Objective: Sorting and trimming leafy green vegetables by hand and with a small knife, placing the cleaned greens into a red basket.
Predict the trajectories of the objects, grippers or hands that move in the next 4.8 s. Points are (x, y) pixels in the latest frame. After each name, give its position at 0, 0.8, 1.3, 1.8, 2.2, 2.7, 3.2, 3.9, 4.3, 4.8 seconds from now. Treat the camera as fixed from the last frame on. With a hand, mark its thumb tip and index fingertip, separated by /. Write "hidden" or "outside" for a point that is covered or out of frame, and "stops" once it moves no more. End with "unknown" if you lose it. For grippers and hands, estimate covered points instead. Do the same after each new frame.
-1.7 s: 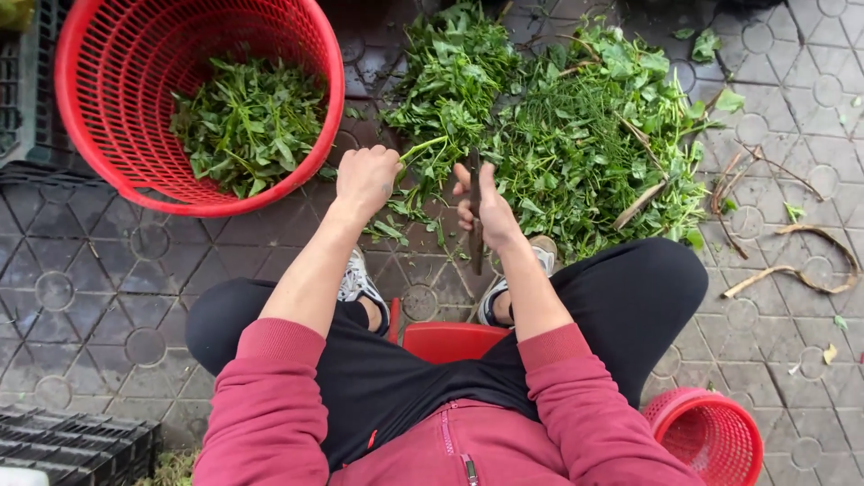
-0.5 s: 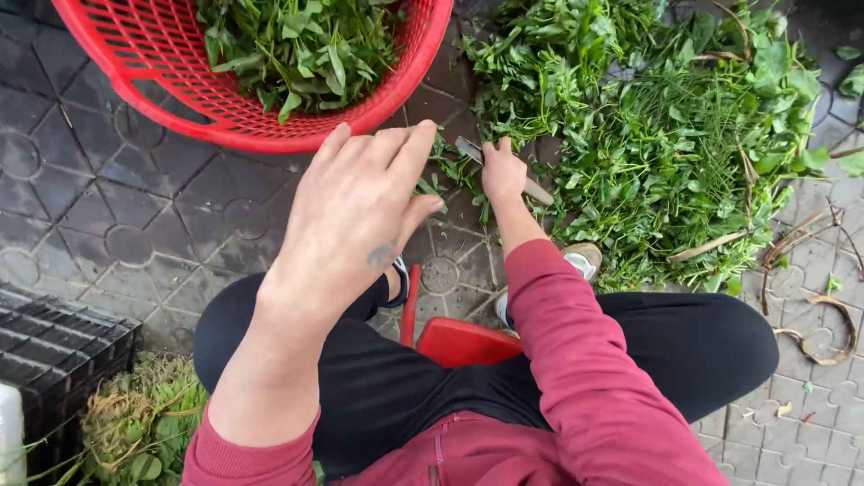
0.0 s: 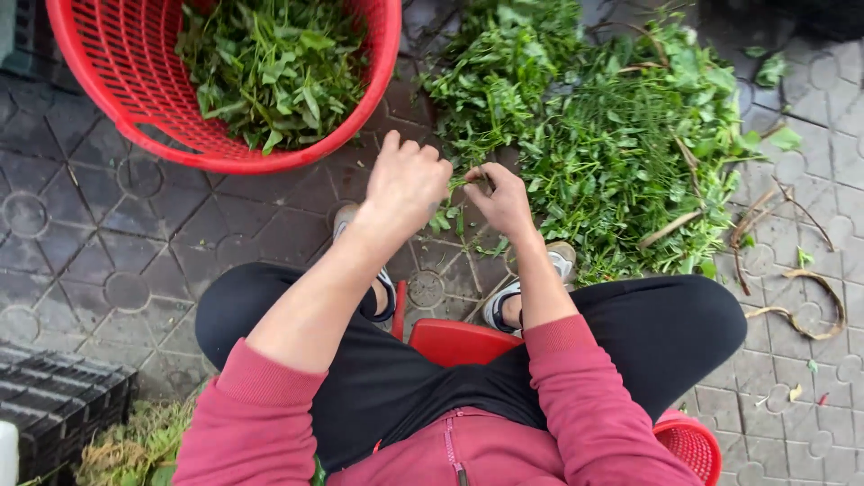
small dark knife: (483, 185) (523, 206) (500, 206) (499, 170) (507, 168) (519, 164) (539, 204) (526, 217) (493, 227) (500, 245)
leafy green sprig: hidden hidden hidden hidden hidden hidden (496, 198) (475, 164) (481, 173) (325, 65)
left hand: (444, 192)/(437, 173) (437, 164)/(429, 178) (319, 107)/(281, 58) (383, 178)/(376, 120) (404, 194)/(403, 135) (411, 172)/(414, 127) (488, 172)/(490, 159) (467, 177)/(467, 171) (470, 188)/(472, 187) (318, 89)/(301, 86)
right hand: (465, 188)/(470, 181) (565, 165)/(540, 164) (513, 166)/(512, 166) (495, 143)/(496, 139) (505, 162)/(507, 153) (493, 157)/(493, 152) (516, 184)/(514, 179) (563, 164)/(515, 157) (494, 168)/(496, 155) (513, 199)/(512, 194)

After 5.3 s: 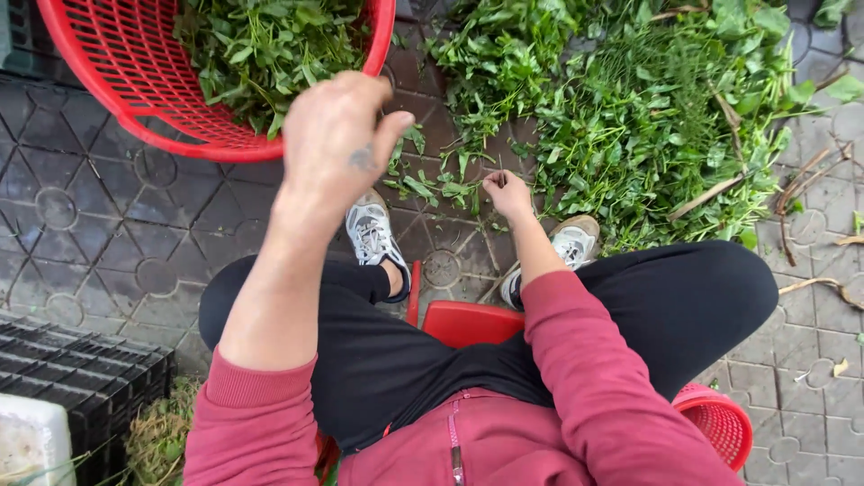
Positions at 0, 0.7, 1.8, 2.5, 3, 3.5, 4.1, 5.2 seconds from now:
small dark knife: (499, 182) (521, 225) (527, 152) (547, 196) (542, 201) (532, 192) (539, 186) (509, 207)
broad-leaved green sprig: hidden hidden (493, 127) (507, 155) (507, 134) (505, 143) (480, 76) (490, 126)
left hand: (411, 113)/(382, 116) (473, 149)/(468, 161) (395, 120)/(372, 77) (489, 156)/(493, 134) (495, 151)/(492, 166) (495, 167)/(495, 175) (492, 116)/(496, 123) (485, 142)/(487, 150)
right hand: (486, 182)/(487, 185) (522, 148)/(509, 136) (507, 137)/(505, 141) (540, 147)/(532, 155) (573, 144)/(544, 118) (572, 123)/(548, 131) (575, 124)/(558, 106) (505, 146)/(508, 110)

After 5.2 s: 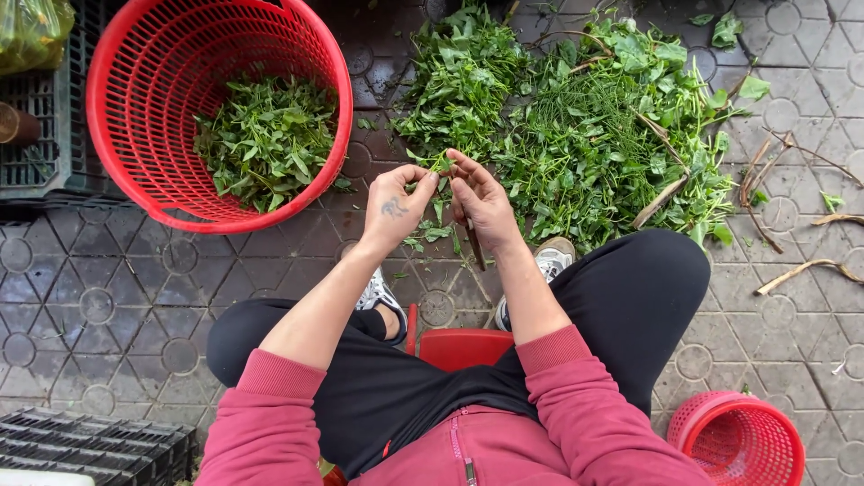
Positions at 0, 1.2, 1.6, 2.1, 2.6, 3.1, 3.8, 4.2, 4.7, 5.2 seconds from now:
small dark knife: (471, 229) (458, 206) (476, 209) (482, 231) (491, 237) (464, 197) (483, 219) (455, 201) (471, 192) (487, 209)
left hand: (434, 176)/(439, 184) (275, 146)/(247, 125) (387, 180)/(384, 163) (431, 181)/(428, 187) (284, 135)/(269, 147) (282, 157)/(253, 122) (358, 199)/(341, 169) (349, 198)/(339, 151) (373, 203)/(365, 162) (398, 187)/(397, 157)
right hand: (456, 180)/(453, 152) (453, 208)/(455, 202) (459, 215)/(458, 209) (479, 173)/(458, 187) (524, 179)/(511, 192) (474, 141)/(481, 158) (478, 225)/(477, 224) (442, 200)/(455, 198) (456, 196)/(457, 202) (460, 197)/(464, 195)

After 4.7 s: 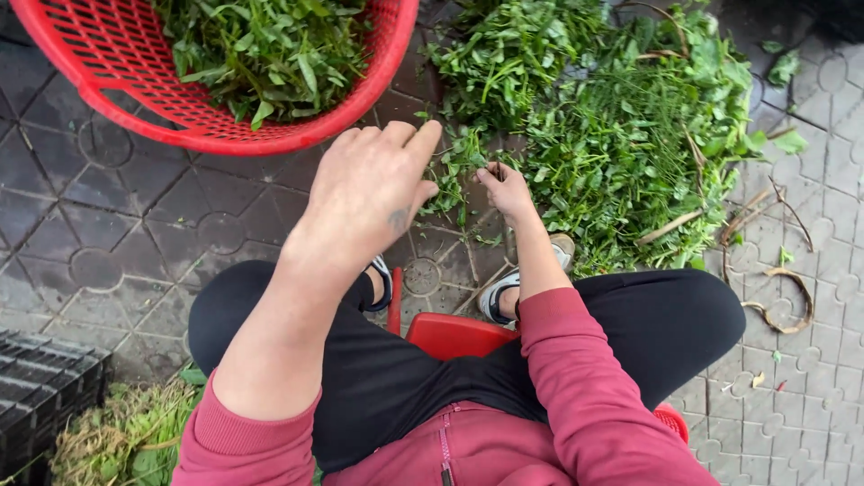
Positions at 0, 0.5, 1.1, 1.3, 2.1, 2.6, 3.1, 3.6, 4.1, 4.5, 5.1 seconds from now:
small dark knife: (497, 173) (524, 209) (542, 236) (548, 225) (541, 227) (504, 229) (532, 208) (522, 224) (537, 226) (564, 189) (458, 213)
bushy green sprig: hidden (472, 169) (499, 173) (510, 165) (498, 167) (499, 161) (522, 155) (512, 162) (509, 168) (496, 181) hidden
left hand: (427, 191)/(431, 135) (451, 171)/(459, 131) (469, 156)/(473, 151) (457, 190)/(437, 181) (486, 182)/(482, 186) (494, 175)/(494, 179) (522, 173)/(503, 191) (489, 168)/(498, 159) (491, 178)/(492, 167) (475, 191)/(469, 185) (231, 46)/outside
right hand: (479, 171)/(478, 178) (500, 187)/(503, 185) (531, 185)/(531, 181) (544, 175)/(541, 173) (567, 166)/(535, 162) (525, 169)/(519, 138) (602, 165)/(581, 152) (536, 169)/(544, 143) (608, 162)/(595, 148) (529, 170)/(534, 167) (515, 191)/(514, 189)

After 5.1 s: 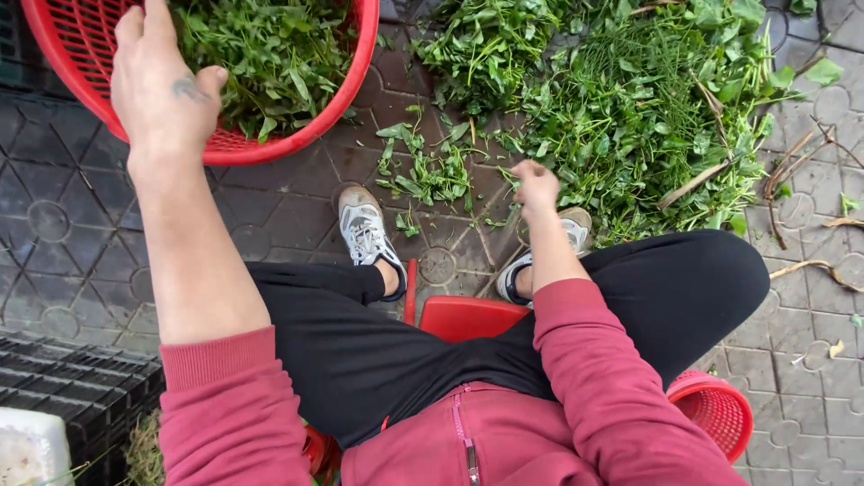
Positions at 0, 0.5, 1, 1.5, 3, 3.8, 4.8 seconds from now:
small dark knife: (460, 199) (419, 220) (461, 198) (514, 206) (515, 182) (539, 200) (515, 213)
thin green sprig: hidden hidden (427, 153) (473, 121) hidden hidden hidden
small green sprig: hidden hidden hidden hidden hidden (492, 162) (467, 186)
left hand: (221, 71)/outside (258, 82)/(253, 38) (416, 145)/(406, 146) (455, 136)/(455, 137) (396, 126)/(371, 63) (468, 170)/(466, 159) (459, 182)/(462, 180)
right hand: (520, 171)/(518, 169) (415, 224)/(422, 229) (430, 164)/(437, 166) (550, 127)/(491, 135) (487, 174)/(490, 176) (514, 170)/(519, 162) (567, 147)/(544, 167)

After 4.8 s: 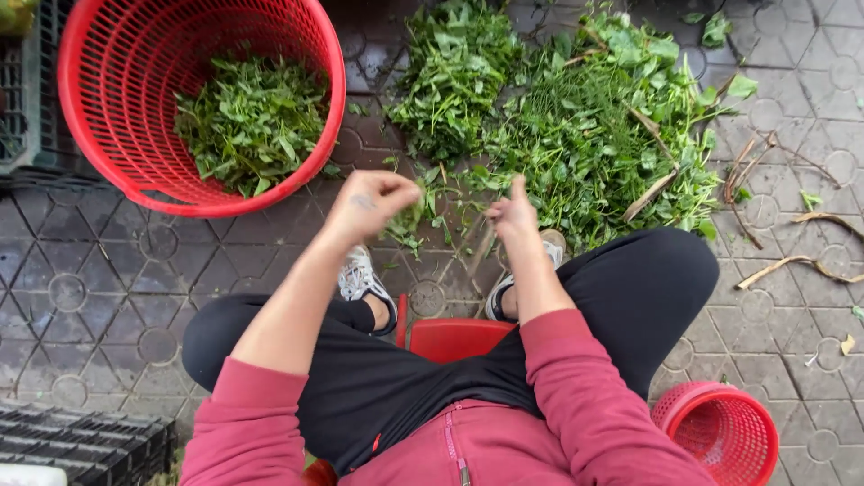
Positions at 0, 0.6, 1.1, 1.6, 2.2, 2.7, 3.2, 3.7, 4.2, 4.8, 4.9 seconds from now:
small dark knife: (487, 236) (443, 206) (458, 226) (473, 225) (479, 237) (504, 224) (520, 217) (488, 196) (503, 227) (494, 229) hidden
leafy green sprig: hidden hidden (428, 185) (450, 187) (450, 166) (282, 88) hidden hidden hidden hidden hidden
small green sprig: hidden hidden hidden hidden hidden hidden hidden (472, 166) (472, 173) (285, 104) hidden
left hand: (417, 200)/(420, 198) (317, 143)/(295, 112) (411, 148)/(408, 141) (474, 168)/(475, 167) (445, 165)/(440, 170) (293, 109)/(273, 93) (333, 129)/(314, 109) (462, 172)/(455, 167) (469, 164)/(461, 163) (273, 115)/(247, 90) (271, 125)/(242, 103)
right hand: (522, 171)/(508, 193) (426, 207)/(441, 214) (434, 196)/(437, 191) (456, 181)/(461, 177) (461, 166)/(455, 151) (533, 142)/(540, 141) (496, 213)/(491, 211) (477, 185)/(473, 178) (505, 164)/(482, 168) (494, 176)/(489, 186) (455, 202)/(454, 196)

